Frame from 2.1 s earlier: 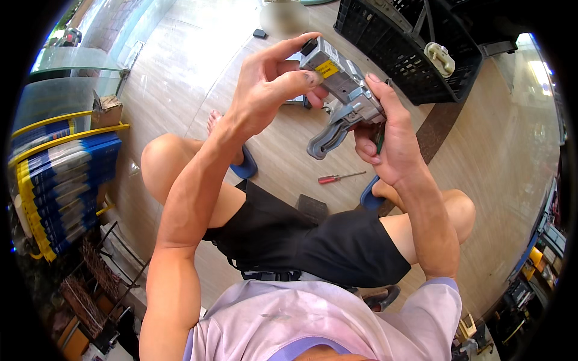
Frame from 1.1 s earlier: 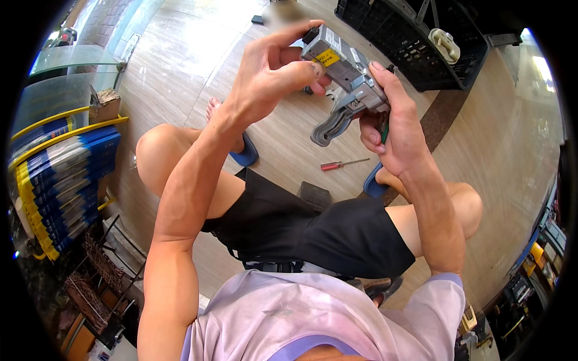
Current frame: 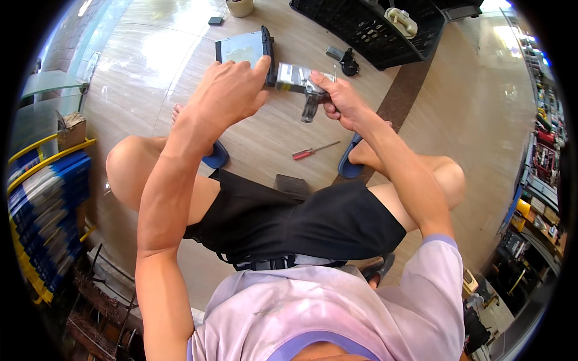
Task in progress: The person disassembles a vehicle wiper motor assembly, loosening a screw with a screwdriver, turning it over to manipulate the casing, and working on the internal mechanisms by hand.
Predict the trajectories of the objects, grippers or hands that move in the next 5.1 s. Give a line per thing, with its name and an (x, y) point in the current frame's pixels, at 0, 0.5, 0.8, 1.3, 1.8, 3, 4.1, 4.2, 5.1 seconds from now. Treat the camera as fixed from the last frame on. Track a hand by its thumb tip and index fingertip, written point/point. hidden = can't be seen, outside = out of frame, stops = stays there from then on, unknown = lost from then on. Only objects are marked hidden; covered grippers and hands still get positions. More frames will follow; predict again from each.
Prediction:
silver metal lock assembly with yellow label: (303, 84) (322, 116) (313, 111) (333, 102) stops
green-handled screwdriver: (334, 81) (364, 69) (379, 64) (400, 58) (356, 90) (352, 92) (373, 85) (373, 83) (369, 69)
left hand: (266, 91)/(266, 61) (268, 118)/(271, 107) (257, 121)/(257, 111) (235, 124)/(238, 108) (245, 164)/(251, 147) (254, 143)/(253, 134) (254, 147)/(254, 134) (255, 147)/(255, 134) (255, 150)/(258, 132)
right hand: (315, 73)/(318, 89) (319, 107)/(327, 115) (318, 106)/(327, 112) (392, 66)/(399, 68) (364, 96)/(361, 95) (367, 95)/(361, 93) (378, 90)/(381, 89) (378, 88)/(380, 85) (376, 76)/(380, 80)

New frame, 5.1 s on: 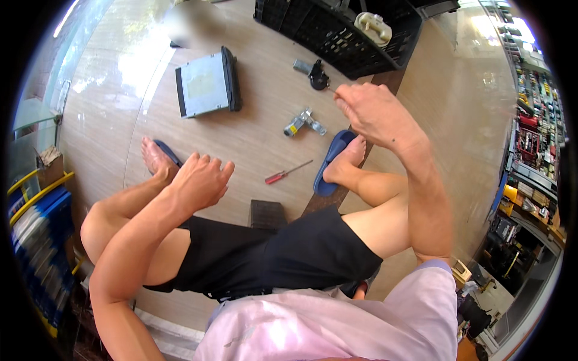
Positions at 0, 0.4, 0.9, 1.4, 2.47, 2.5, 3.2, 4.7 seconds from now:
green-handled screwdriver: (336, 92) (332, 85) (331, 85) (339, 80) hidden hidden (357, 84) hidden
left hand: (222, 187)/(224, 168) (222, 187)/(224, 167) (223, 188)/(225, 168) (227, 183)/(226, 169) (226, 183)/(226, 170) (226, 183)/(226, 170) (230, 184)/(230, 170) (232, 185)/(233, 176)
right hand: (343, 100)/(349, 102) (338, 95)/(344, 96) (339, 94)/(344, 95) (349, 88)/(349, 85) (364, 83)/(364, 79) (365, 83)/(365, 79) (361, 87)/(367, 89) (352, 115)/(354, 117)

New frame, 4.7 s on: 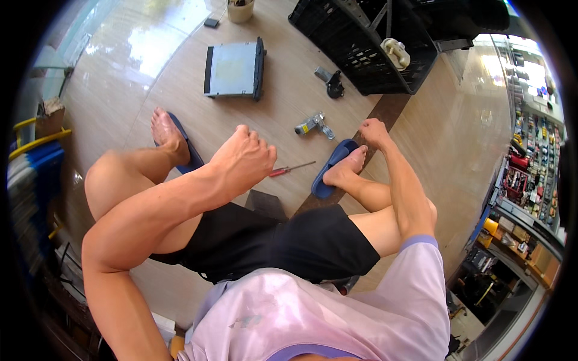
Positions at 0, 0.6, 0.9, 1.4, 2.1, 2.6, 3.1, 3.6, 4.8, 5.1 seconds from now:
electric motor with black gear housing: (331, 82) (332, 80) (330, 78) (326, 83) (383, 84) (337, 85) (298, 88) (261, 116) (255, 101) (265, 100)
green-handled screwdriver: hidden hidden hidden hidden hidden (355, 123) (328, 125) (329, 120) (342, 113) (350, 109)
left hand: (251, 165)/(254, 157) (248, 173)/(261, 149) (247, 175)/(264, 151) (249, 142)/(252, 131) (343, 108)/(344, 80) (274, 49)/(333, 89) (267, 50)/(306, 91) (247, 81)/(273, 118) (250, 70)/(275, 99) (259, 66)/(284, 96)
right hand: (360, 126)/(361, 128) (329, 88)/(349, 90) (324, 92)/(343, 89) (331, 82)/(341, 89) (413, 92)/(349, 97) (355, 101)/(305, 112) (317, 132)/(295, 133) (340, 128)/(325, 117) (336, 120)/(330, 100) (353, 109)/(341, 97)

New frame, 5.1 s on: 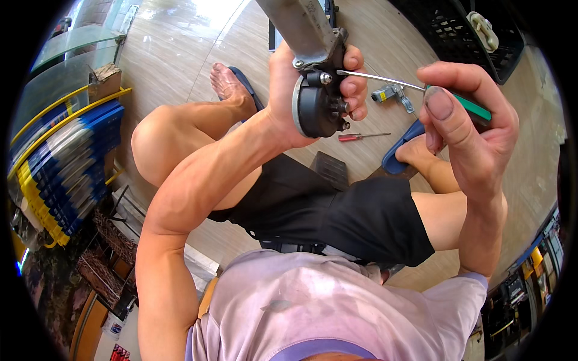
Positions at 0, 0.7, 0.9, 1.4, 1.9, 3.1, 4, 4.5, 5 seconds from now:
electric motor with black gear housing: (317, 66) (323, 64) (322, 64) (322, 65) (322, 72) (323, 77) stops
green-handled screwdriver: (429, 91) (428, 91) (424, 92) (421, 94) (421, 103) (411, 101) (421, 106) stops
left hand: (316, 23)/(346, 61) (313, 24)/(353, 62) (312, 24)/(352, 61) (314, 27)/(350, 64) (308, 31)/(348, 75) (318, 46)/(348, 80) (324, 45)/(355, 78) (307, 31)/(353, 83) (323, 44)/(353, 80)
right hand: (432, 92)/(419, 72) (437, 92)/(420, 75) (434, 98)/(420, 76) (430, 101)/(415, 79) (436, 93)/(420, 57) (426, 91)/(417, 54) (437, 100)/(425, 73) (435, 108)/(426, 76) (429, 105)/(419, 71)

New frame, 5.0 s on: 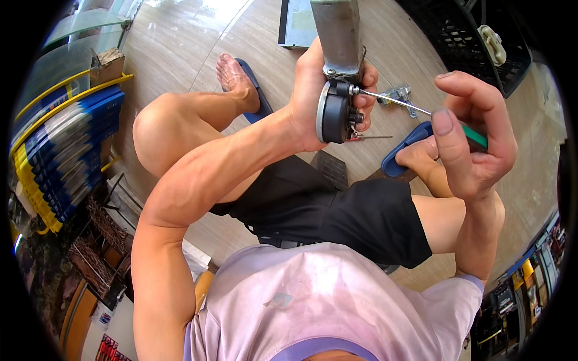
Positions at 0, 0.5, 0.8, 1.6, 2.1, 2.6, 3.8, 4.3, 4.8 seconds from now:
electric motor with black gear housing: (340, 73) (339, 72) (337, 69) (335, 69) (342, 67) (323, 45) (312, 45) (324, 50) (333, 58)
green-handled screwdriver: (433, 115) (432, 113) (433, 111) (432, 110) (452, 114) hidden hidden hidden hidden
left hand: (340, 42)/(367, 80) (340, 42)/(367, 78) (338, 41)/(366, 76) (337, 36)/(364, 73) (329, 14)/(368, 74) outside/(353, 48) (306, 14)/(329, 51) (317, 17)/(341, 58) (323, 18)/(352, 63)
right hand: (443, 111)/(435, 78) (440, 109)/(437, 72) (432, 113)/(443, 81) (427, 116)/(440, 84) (448, 126)/(447, 108) (398, 83)/(380, 80) (337, 66)/(331, 75) (342, 79)/(341, 84) (359, 69)/(349, 84)

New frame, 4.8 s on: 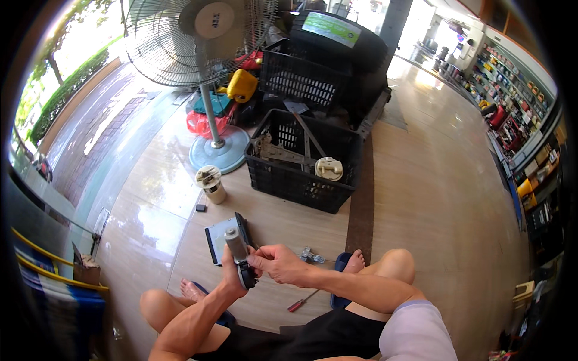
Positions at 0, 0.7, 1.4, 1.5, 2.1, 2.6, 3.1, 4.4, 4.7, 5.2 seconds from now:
green-handled screwdriver: hidden (269, 246) (275, 256) (275, 256) (274, 258) (277, 260) (278, 262) (279, 261) (273, 257) (277, 261)
right hand: (247, 257)/(250, 266) (253, 268)/(253, 261) (257, 267)/(257, 266) (256, 268)/(256, 265) (255, 263)/(257, 266) (255, 271)/(256, 266) (257, 272)/(255, 264) (258, 275)/(257, 264) (254, 264)/(257, 267) (256, 273)/(256, 268)

